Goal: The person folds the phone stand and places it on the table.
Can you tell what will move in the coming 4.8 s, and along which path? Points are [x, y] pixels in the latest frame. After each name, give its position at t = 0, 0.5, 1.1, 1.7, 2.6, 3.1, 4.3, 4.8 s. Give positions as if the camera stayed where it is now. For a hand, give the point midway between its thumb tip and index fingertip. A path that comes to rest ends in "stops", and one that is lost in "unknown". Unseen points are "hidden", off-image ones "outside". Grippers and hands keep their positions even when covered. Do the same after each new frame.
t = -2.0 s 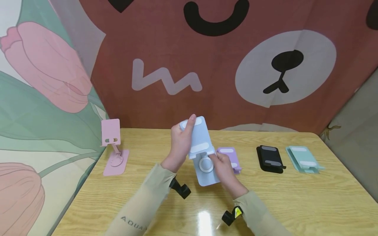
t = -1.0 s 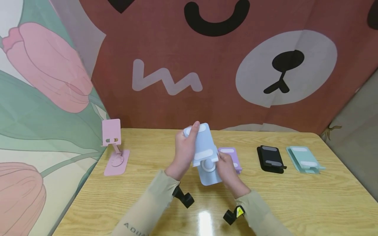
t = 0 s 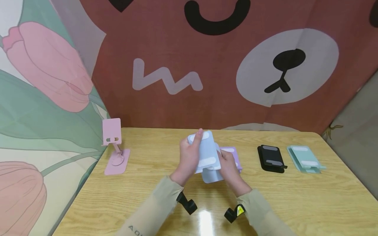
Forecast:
left hand: [205, 136] [208, 140] [210, 143] [201, 132] [202, 137] [202, 137] [202, 140] [202, 141]
right hand: [214, 154] [215, 152] [215, 152] [213, 149] [219, 140] [213, 140] [213, 142] [212, 145]

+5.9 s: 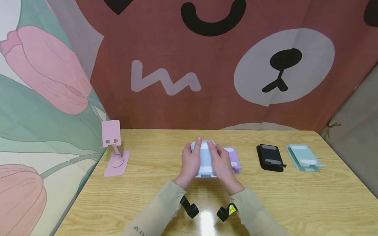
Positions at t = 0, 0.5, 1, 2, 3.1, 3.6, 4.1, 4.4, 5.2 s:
light blue phone stand: [205, 159] [205, 160] [204, 160] [207, 155] [191, 156] [189, 157] stops
left hand: [201, 143] [201, 144] [201, 145] [205, 146] [189, 147] [186, 150] [185, 150] [183, 152] [183, 155]
right hand: [211, 147] [210, 148] [210, 150] [218, 140] [230, 141] [231, 142] stops

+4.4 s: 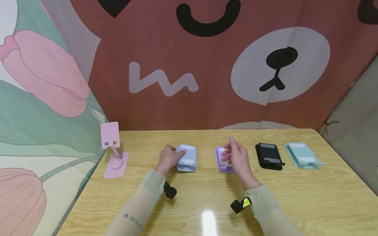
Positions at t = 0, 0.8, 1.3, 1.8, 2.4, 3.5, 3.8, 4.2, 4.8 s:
left hand: [182, 152] [182, 156] [178, 150] [167, 140] [133, 122] [105, 133] [104, 133] [108, 134] [116, 136]

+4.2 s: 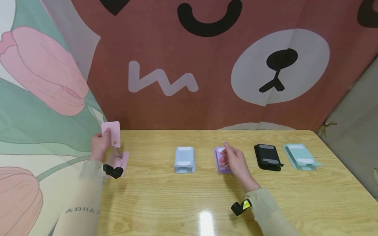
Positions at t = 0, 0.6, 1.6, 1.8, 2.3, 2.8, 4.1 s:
pink phone stand: [115, 149] [119, 152] [124, 148] [127, 146] [140, 141] [154, 139] [192, 147]
left hand: [106, 133] [114, 135] [118, 131] [120, 129] [135, 120] [151, 116] [190, 124]
right hand: [226, 148] [225, 148] [225, 148] [225, 149] [224, 149] [223, 148] [204, 156]

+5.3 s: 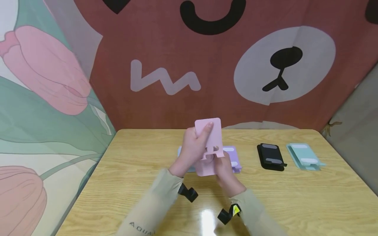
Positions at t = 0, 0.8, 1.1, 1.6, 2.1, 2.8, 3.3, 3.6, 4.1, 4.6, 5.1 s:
left hand: [212, 130] [213, 136] [213, 139] [213, 141] [205, 132] [207, 139] [205, 138] [205, 139] [202, 138] [205, 140] [204, 142]
right hand: [211, 150] [213, 149] [214, 148] [214, 148] [216, 146] [218, 142] [221, 140] [219, 138] [216, 140] stops

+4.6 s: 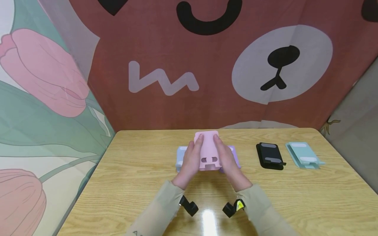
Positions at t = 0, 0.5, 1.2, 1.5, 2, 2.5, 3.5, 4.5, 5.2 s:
pink phone stand: [208, 151] [208, 151] [208, 153] [208, 153] [208, 154] [208, 154] [205, 151] [183, 143] [165, 149]
left hand: [203, 141] [203, 142] [203, 143] [203, 143] [204, 143] [204, 144] [201, 141] [179, 132] [162, 140]

